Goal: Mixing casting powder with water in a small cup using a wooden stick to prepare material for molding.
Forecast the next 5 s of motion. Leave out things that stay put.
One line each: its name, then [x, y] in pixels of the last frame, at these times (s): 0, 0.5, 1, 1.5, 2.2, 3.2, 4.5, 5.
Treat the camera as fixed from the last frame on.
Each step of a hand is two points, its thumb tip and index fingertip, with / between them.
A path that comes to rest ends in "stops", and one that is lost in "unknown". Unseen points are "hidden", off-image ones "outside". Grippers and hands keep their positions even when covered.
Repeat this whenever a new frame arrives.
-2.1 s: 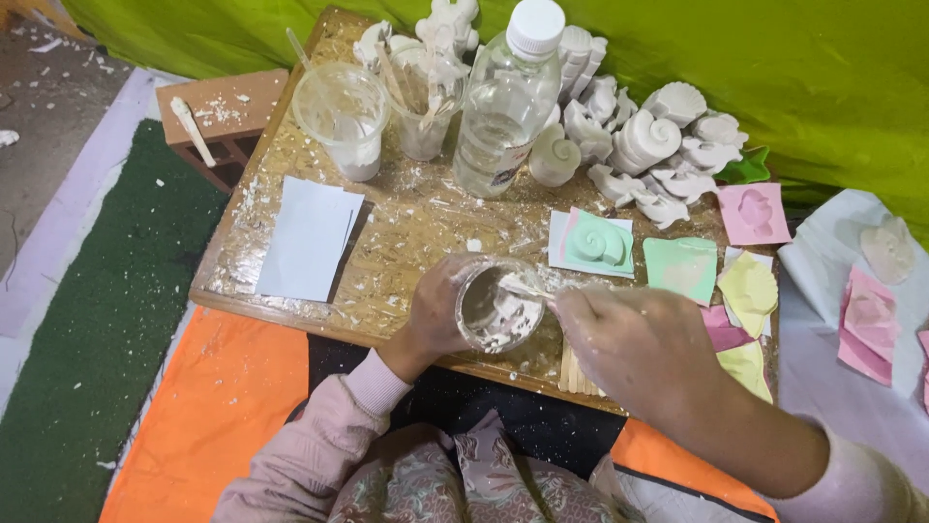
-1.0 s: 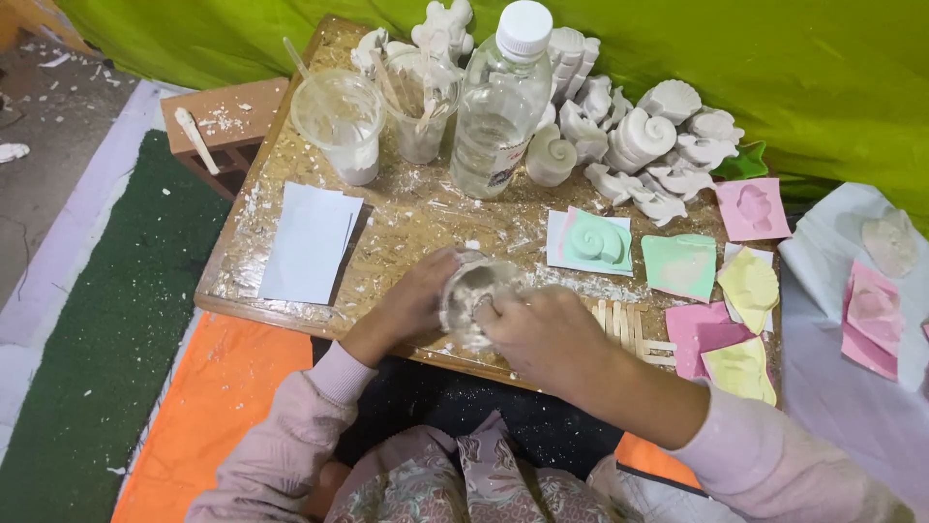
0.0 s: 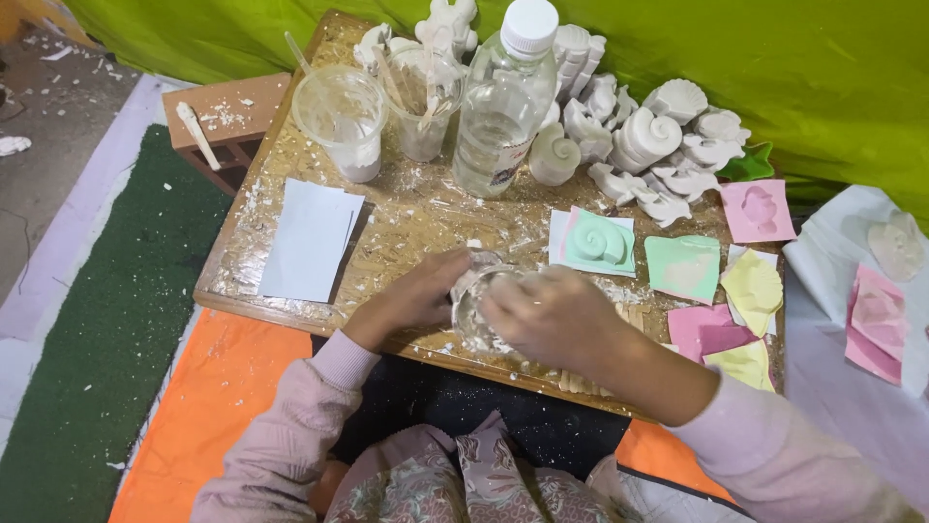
right hand: [505, 295]/[509, 297] [546, 294]/[550, 297] [504, 320]/[506, 287] [538, 293]/[537, 299] [513, 296]/[512, 299] [514, 299]/[523, 301] [510, 275]/[502, 278] [523, 297]/[538, 315]

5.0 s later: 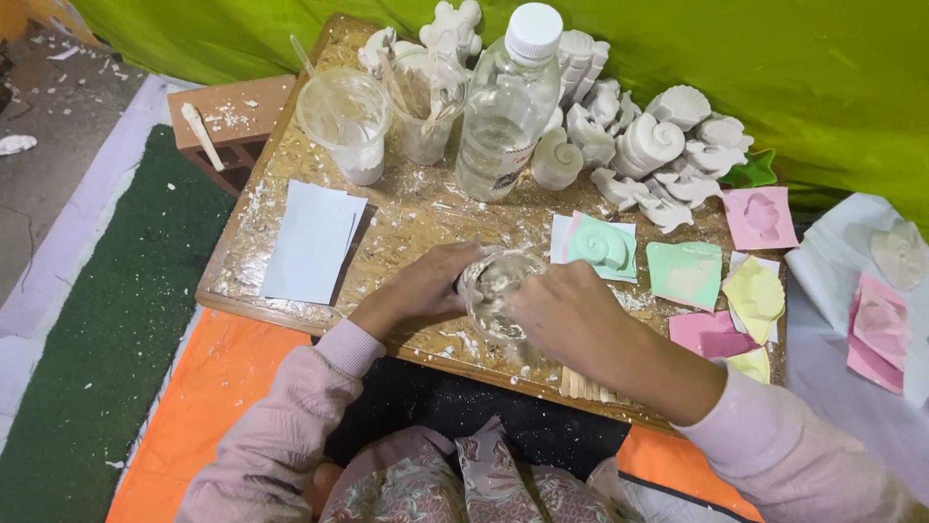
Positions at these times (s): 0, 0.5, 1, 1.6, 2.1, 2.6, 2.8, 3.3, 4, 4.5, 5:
clear plastic mixing cup: [499, 293] [498, 292] [492, 299] [479, 298] [501, 302] [490, 306] [492, 303] [500, 294] [502, 287] [508, 302] [498, 298]
wooden stirring stick: hidden hidden [509, 295] hidden hidden hidden hidden [502, 305] [507, 327] [534, 287] [546, 289]
left hand: [493, 314]/[491, 275] [490, 313]/[490, 272] [492, 309]/[504, 272] [494, 311]/[499, 286] [486, 308]/[496, 278] [491, 303]/[494, 273] [491, 304]/[498, 275] [501, 331]/[499, 261] [492, 319]/[492, 254] [509, 341]/[505, 271] [496, 335]/[485, 266]
right hand: [529, 301]/[544, 319] [517, 287]/[519, 291] [532, 295]/[545, 309] [498, 287]/[509, 304] [525, 311]/[532, 300] [514, 318]/[515, 319] [513, 303]/[516, 311] [522, 317]/[520, 311] [553, 354]/[555, 354] [564, 276]/[574, 281] [604, 280]/[607, 293]

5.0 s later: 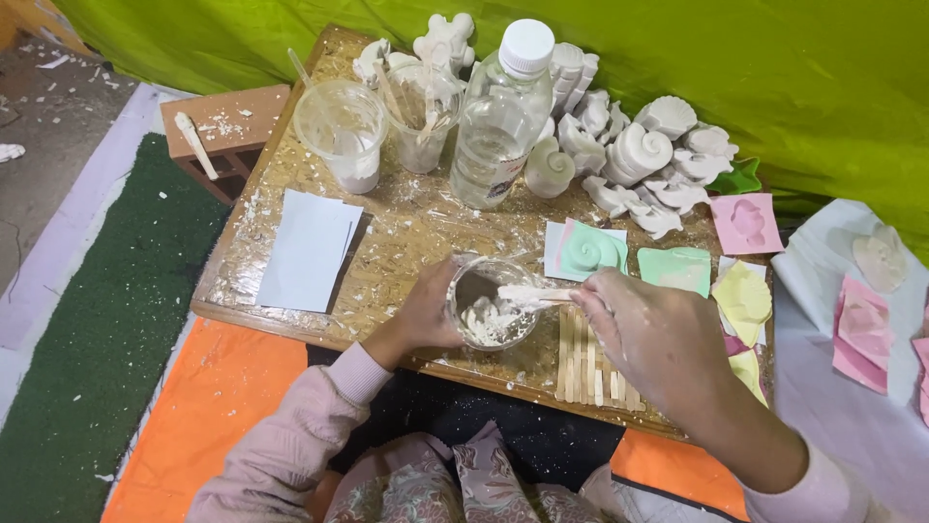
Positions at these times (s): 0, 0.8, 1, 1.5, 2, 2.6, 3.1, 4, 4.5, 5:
clear plastic mixing cup: [492, 304] [500, 321] [499, 318] [500, 312] [489, 312] [486, 303] [488, 304] [491, 298] [486, 285] [489, 280]
wooden stirring stick: [540, 295] [515, 338] [509, 339] [496, 302] hidden hidden hidden [505, 297] [506, 301] [483, 303]
left hand: [491, 341]/[479, 273] [487, 325]/[497, 273] [499, 335]/[496, 272] [494, 321]/[494, 276] [488, 319]/[484, 276] [490, 323]/[491, 274] [482, 324]/[483, 275] [489, 335]/[499, 275] [493, 336]/[503, 271] [501, 328]/[507, 245]
right hand: [596, 285]/[600, 297] [565, 369]/[553, 349] [550, 370]/[532, 358] [531, 306]/[533, 318] [522, 320]/[518, 321] [520, 314]/[515, 323] [519, 295]/[516, 301] [539, 296]/[537, 304] [533, 298]/[524, 302] [512, 335]/[501, 329]

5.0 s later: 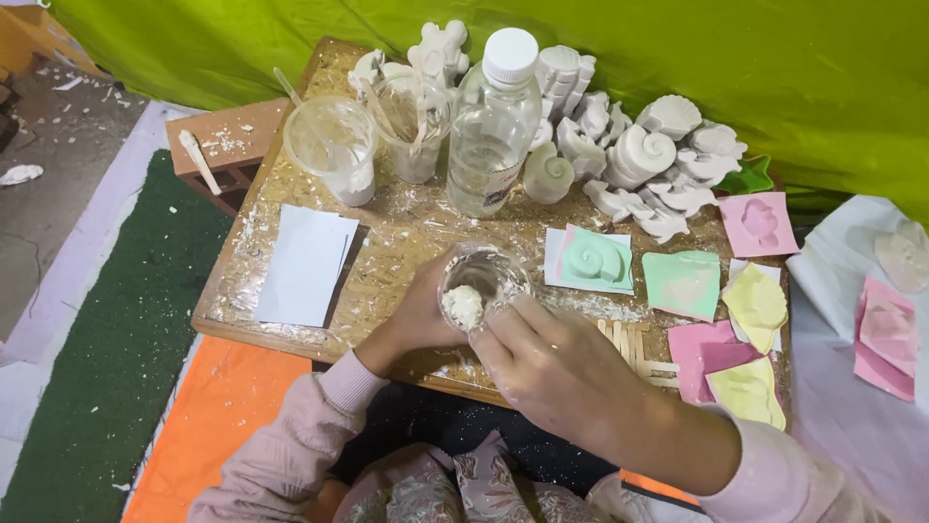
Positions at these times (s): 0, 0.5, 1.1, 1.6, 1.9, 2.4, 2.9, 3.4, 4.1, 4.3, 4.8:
clear plastic mixing cup: [483, 289] [490, 311] [485, 318] [490, 314] [489, 302] [480, 275] stops
wooden stirring stick: [470, 315] [512, 292] [487, 337] [493, 326] [496, 318] [487, 268] [467, 266] [451, 265] [451, 247] [449, 241] [461, 224]
wooden stirring stick: hidden hidden hidden hidden hidden hidden hidden hidden [522, 145] [551, 236] [508, 252]
left hand: [497, 338]/[500, 253] [498, 351]/[495, 265] [506, 344]/[485, 271] [493, 326]/[488, 267] [485, 314]/[476, 269] [464, 353]/[435, 222] [467, 270]/[460, 262] [459, 282]/[456, 266] [451, 237]/[444, 233] [448, 235]/[441, 234] [460, 222]/[457, 216]
right hand: [501, 348]/[489, 342] [553, 320]/[539, 311] [509, 365]/[498, 347] [496, 297]/[501, 307] [526, 299]/[530, 317] [506, 259]/[511, 262] [467, 172]/[488, 191] [375, 82]/[381, 82] [599, 143]/[597, 128] [625, 229]/[626, 227] [556, 250]/[560, 254]

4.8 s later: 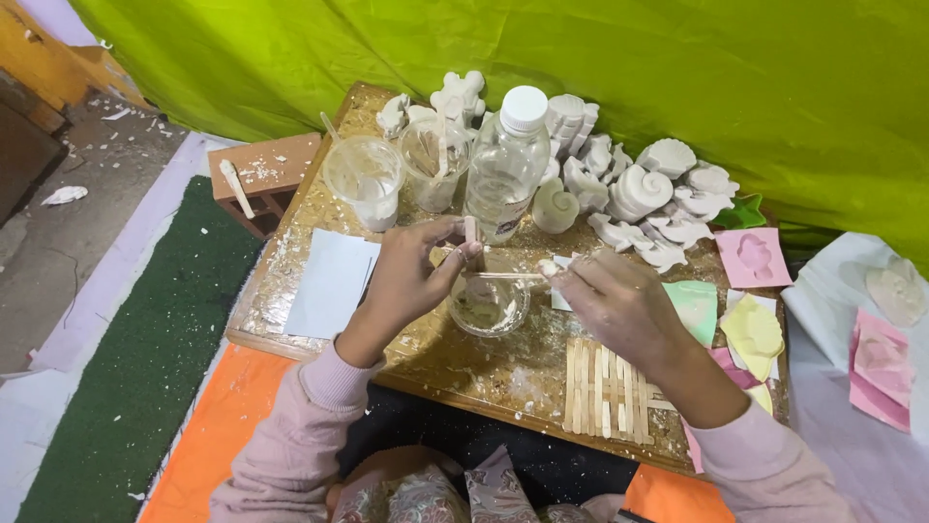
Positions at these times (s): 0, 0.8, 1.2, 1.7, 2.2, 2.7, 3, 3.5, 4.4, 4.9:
wooden stirring stick: [472, 250] [481, 249] [475, 244] [480, 249] [478, 252] [472, 271] [471, 269] [458, 311] [440, 321] [430, 289]
wooden stirring stick: [514, 276] [516, 293] [517, 276] [515, 295] [514, 291] [532, 296] [508, 287] [505, 298] [506, 307] [514, 310]
left hand: [472, 248]/[469, 242] [479, 242]/[477, 244] [475, 241]/[473, 242] [472, 240]/[473, 241] [477, 237]/[474, 247] [471, 260]/[468, 262] [474, 261]/[469, 264] [464, 285]/[472, 300] [456, 319]/[461, 310] [452, 283]/[458, 280]
right hand: [559, 276]/[562, 280] [572, 291]/[546, 290] [567, 287]/[571, 300] [555, 307]/[559, 311] [556, 288]/[555, 292] [571, 312]/[578, 313] [544, 318]/[540, 320] [536, 333]/[537, 320] [536, 343]/[532, 345] [532, 330]/[533, 320]

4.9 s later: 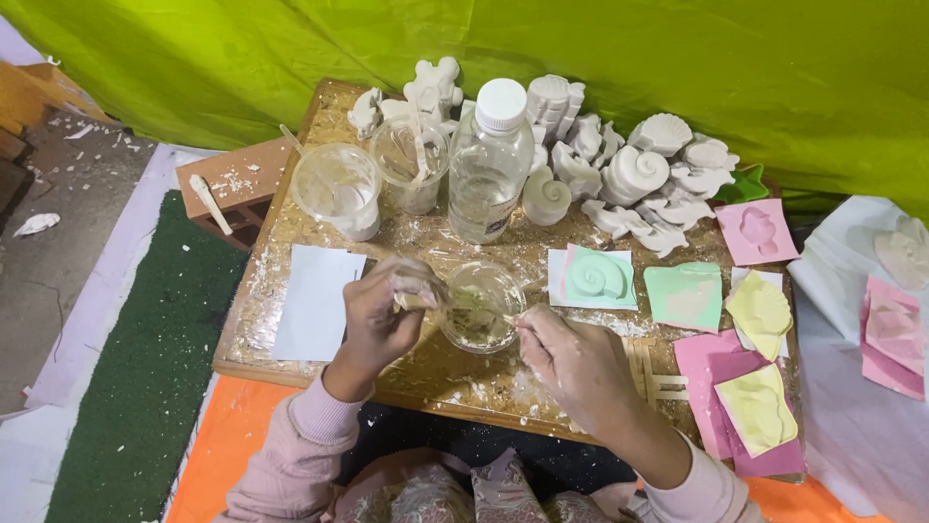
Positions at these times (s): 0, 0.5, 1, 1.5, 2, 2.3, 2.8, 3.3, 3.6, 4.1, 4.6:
clear plastic mixing cup: [480, 308] [480, 308] [480, 308] [480, 308] [477, 322] [498, 350] [473, 309] [481, 321] stops
wooden stirring stick: [412, 301] [393, 173] [397, 122] [382, 133] stops
wooden stirring stick: [501, 318] [505, 306] [504, 309] [501, 300] [494, 328] [504, 345] [490, 311] [500, 307] [500, 307] [500, 307] hidden
clear water bottle with white cap: [488, 166] [488, 166] [488, 166] [488, 166] [488, 166] [488, 166] [488, 166] [491, 162] [496, 165] [665, 206] [639, 338]
left hand: [436, 291]/[440, 289] [364, 142]/[367, 145] [380, 103]/[382, 96] [413, 131]/[393, 96] [500, 364]/[472, 280] [501, 377]/[488, 311] [474, 384]/[452, 259] [415, 337]/[399, 297] [415, 299]/[405, 270] [566, 155]/[703, 132] [648, 273]/[596, 233]
right hand: [523, 336]/[522, 325] [526, 313]/[523, 313] [516, 307]/[521, 304] [512, 289]/[513, 281] [520, 311]/[523, 312] [513, 339]/[508, 345] [512, 299]/[506, 299] [460, 199]/[519, 125] [466, 195]/[517, 123] [614, 269]/[687, 135] [609, 397]/[657, 291]

